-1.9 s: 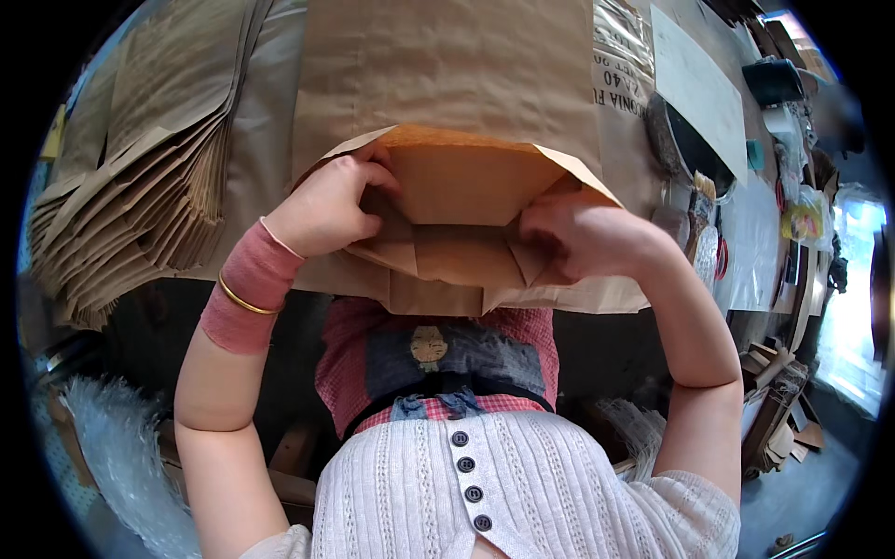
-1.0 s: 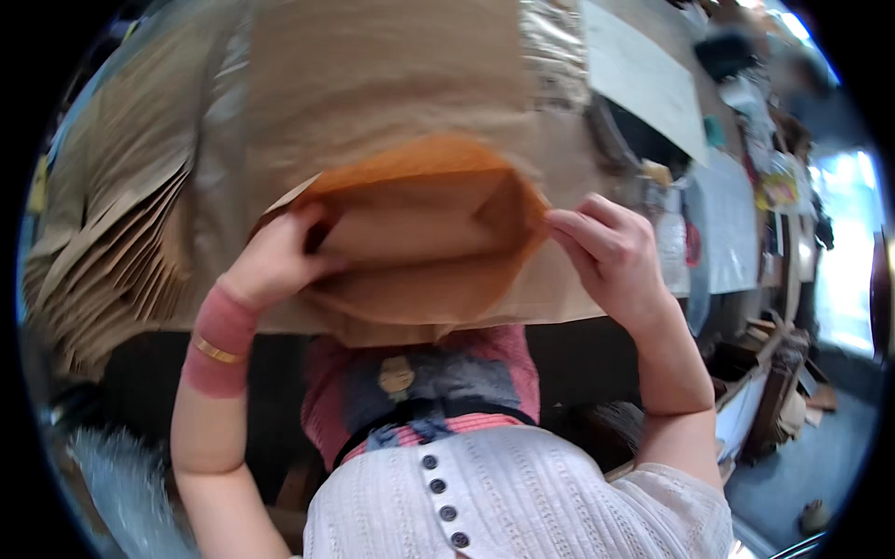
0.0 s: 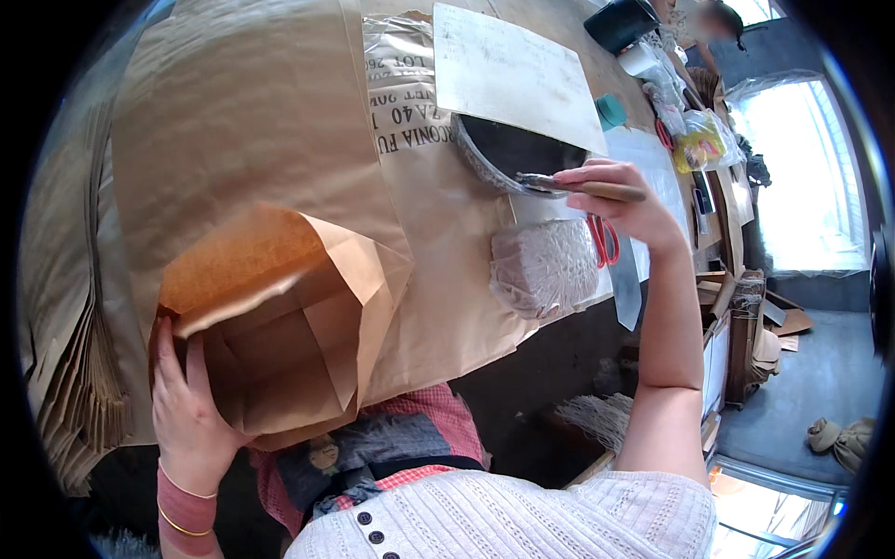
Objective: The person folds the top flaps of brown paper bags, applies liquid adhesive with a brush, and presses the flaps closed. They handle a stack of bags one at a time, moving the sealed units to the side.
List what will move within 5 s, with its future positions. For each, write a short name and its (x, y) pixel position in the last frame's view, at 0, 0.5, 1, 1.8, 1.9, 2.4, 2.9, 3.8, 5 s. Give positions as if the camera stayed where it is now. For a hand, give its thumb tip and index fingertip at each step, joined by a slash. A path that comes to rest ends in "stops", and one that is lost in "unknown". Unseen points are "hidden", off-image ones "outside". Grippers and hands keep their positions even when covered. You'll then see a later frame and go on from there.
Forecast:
brown paper bag: (252, 182) (227, 209) (210, 239) (230, 232) (224, 241) (228, 234) (237, 226) (231, 237) (247, 234)
wooden-handled glue brush: (576, 186) (539, 200) (262, 343) (258, 362) (259, 353) (320, 316) (331, 331) (295, 224) (356, 435)
left hand: (239, 411)/(190, 324) (260, 399)/(199, 286) (268, 393)/(203, 296) (240, 396)/(220, 361) (238, 393)/(219, 360) (214, 337)/(211, 336) (225, 299)/(207, 294) (213, 318)/(183, 277) (240, 313)/(217, 262)
right hand: (569, 197)/(558, 183) (613, 192)/(585, 178) (246, 341)/(256, 347) (277, 358)/(244, 341) (278, 350)/(248, 330) (312, 306)/(313, 305) (321, 320)/(328, 319) (353, 221)/(306, 217) (364, 439)/(341, 428)

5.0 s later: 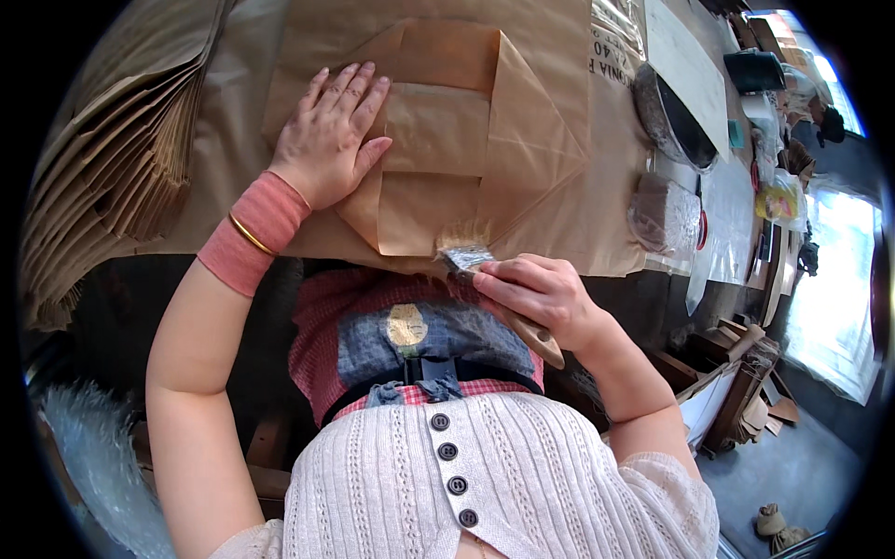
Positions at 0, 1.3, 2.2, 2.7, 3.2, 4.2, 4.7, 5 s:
brown paper bag: (436, 63) (435, 71) (434, 29) (443, 19) (430, 21) (435, 56) (433, 46) (429, 55)
wooden-handled glue brush: (501, 291) (481, 313) (428, 54) (568, 100) (684, 188) stops
left hand: (381, 136)/(383, 76) (367, 114)/(384, 89) (366, 131)/(349, 112) (361, 126)/(350, 109) (336, 90)/(336, 54) (324, 188)/(356, 178) (345, 146)/(332, 144) (365, 123)/(339, 126)
right hand: (488, 304)/(479, 281) (475, 319)/(467, 300) (402, 55)/(408, 60) (554, 110)/(555, 76) (591, 188)/(589, 148) (546, 227)/(537, 198) (516, 164)/(524, 162) (490, 141)/(515, 155)

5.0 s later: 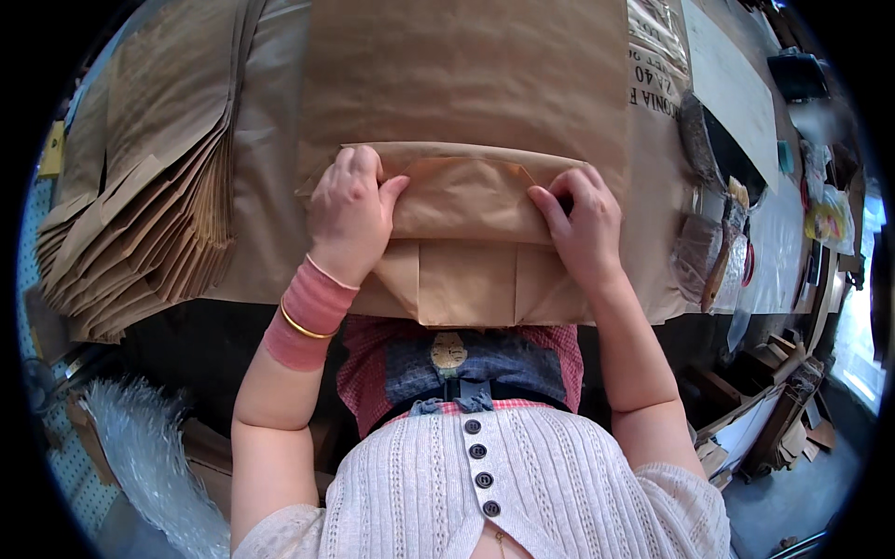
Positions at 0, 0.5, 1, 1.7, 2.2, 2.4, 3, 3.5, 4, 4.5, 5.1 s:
brown paper bag: (464, 87) (462, 74) (450, 51) (164, 89) (170, 67) stops
brown paper bag: (467, 284) (467, 284) (467, 284) (467, 284) (478, 65) (482, 72) (487, 88) (479, 83) (513, 108) (486, 112) (459, 115)
left hand: (401, 176)/(376, 181) (431, 242)/(452, 167) (477, 201)/(488, 159) (105, 237)/(116, 208) (355, 155)/(359, 134) (389, 172)/(366, 141) (378, 192)/(407, 144) (386, 217)/(386, 144) (425, 143)/(401, 116) (382, 121)/(399, 114) (419, 130)/(425, 132)
right hand: (530, 189)/(556, 201) (459, 249)/(458, 170) (610, 198)/(636, 149) (532, 233)/(520, 207) (587, 164)/(591, 140) (570, 176)/(584, 153) (565, 205)/(550, 164) (538, 233)/(552, 157) (573, 159)/(577, 141) (392, 193)/(410, 197) (407, 171)/(425, 162)

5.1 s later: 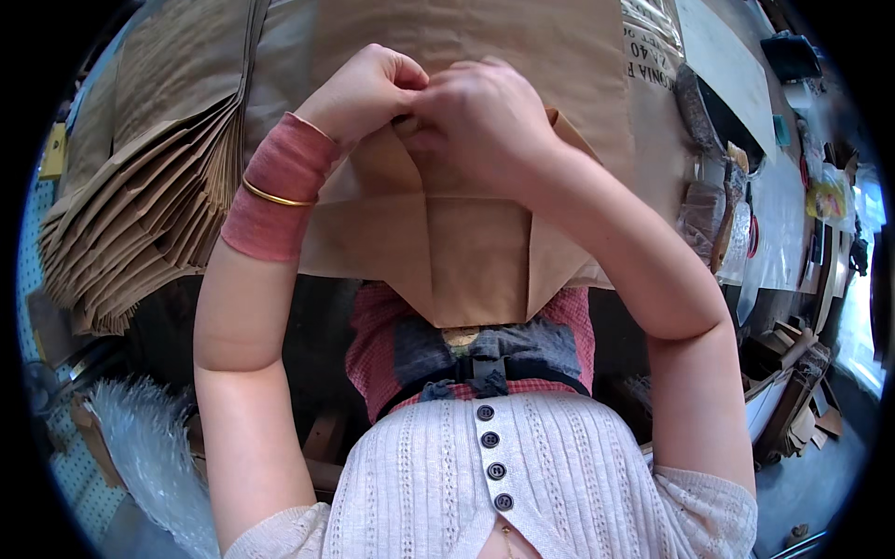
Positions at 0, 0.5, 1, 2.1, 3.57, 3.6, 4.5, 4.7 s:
brown paper bag: (468, 77) (462, 101) (481, 100) (485, 59) (512, 28) (512, 27) (475, 52) (466, 56)
wooden-handled glue brush: (730, 203) (730, 203) (730, 203) (730, 203) (767, 165) (761, 175) (489, 145) (614, 151)
left hand: (428, 101)/(433, 104) (409, 105)/(403, 97) (469, 102)/(456, 85) (393, 183)/(424, 144) (387, 222)/(396, 140) (387, 223)/(398, 131) (445, 225)/(436, 90) (450, 224)/(439, 93)
right hand: (418, 136)/(435, 129) (442, 227)/(450, 215) (452, 249)/(446, 217) (591, 220)/(567, 187) (755, 173)/(751, 160) (747, 183)/(744, 166) (450, 139)/(451, 148) (585, 135)/(583, 138)

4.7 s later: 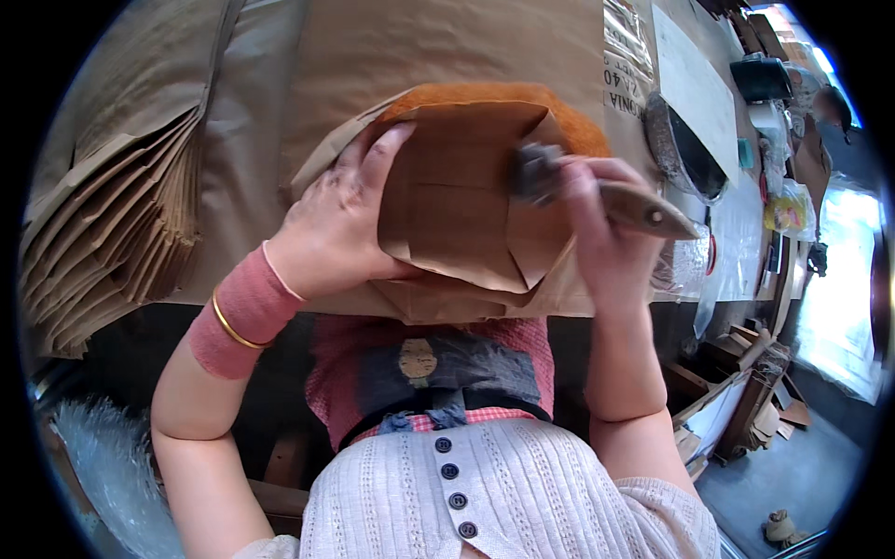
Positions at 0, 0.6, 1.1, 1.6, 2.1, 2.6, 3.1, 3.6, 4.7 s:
brown paper bag: (447, 81) (450, 82) (449, 86) (448, 89) (452, 79) (448, 98) (451, 94) (454, 105) (443, 124)
wooden-handled glue brush: (594, 193) (504, 221) (637, 188) (493, 201) (606, 104) (538, 115) (492, 269) (510, 354) (526, 342)
left hand: (414, 256)/(412, 117) (369, 248)/(358, 206) (370, 182)/(367, 171) (386, 158)/(366, 145) (390, 159)/(394, 162) (375, 160)/(358, 103) (384, 189)/(391, 131) (383, 182)/(394, 124) (381, 158)/(392, 131)
right hand: (563, 172)/(560, 175) (494, 228)/(477, 197) (641, 182)/(634, 170) (465, 191)/(471, 193) (641, 142)/(618, 116) (575, 135)/(547, 108) (511, 265)/(497, 249) (502, 357)/(495, 340) (522, 346)/(517, 321)

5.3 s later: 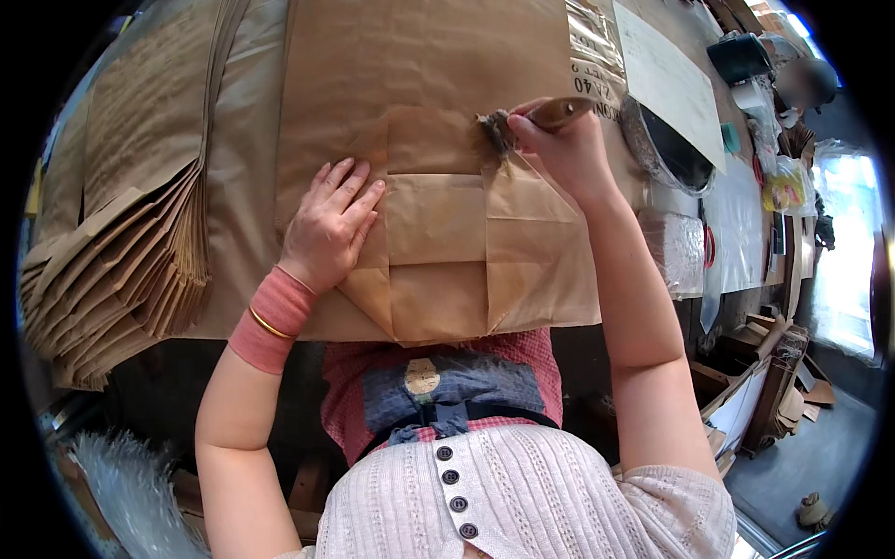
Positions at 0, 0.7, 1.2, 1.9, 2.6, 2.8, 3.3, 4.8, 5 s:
brown paper bag: (431, 105) (427, 91) (437, 94) (435, 124) (431, 130) (427, 124) (424, 117) (111, 146) (102, 147)
wooden-handled glue brush: (529, 123) (503, 114) (678, 226) stops
left hand: (371, 213)/(378, 181) (376, 212)/(361, 195) (338, 200)/(336, 178) (334, 256)/(359, 218) (344, 288)/(336, 275) (356, 230)/(337, 234) (381, 204)/(347, 194) (79, 265)/(92, 243) (195, 257)/(200, 215)
right hand: (513, 120)/(513, 119) (487, 114)/(487, 98) (651, 245)/(645, 224) (534, 261)/(501, 229) (519, 278)/(523, 266) (501, 232)/(514, 232) (485, 207)/(512, 212) (498, 257)/(486, 235) (547, 205)/(551, 167)

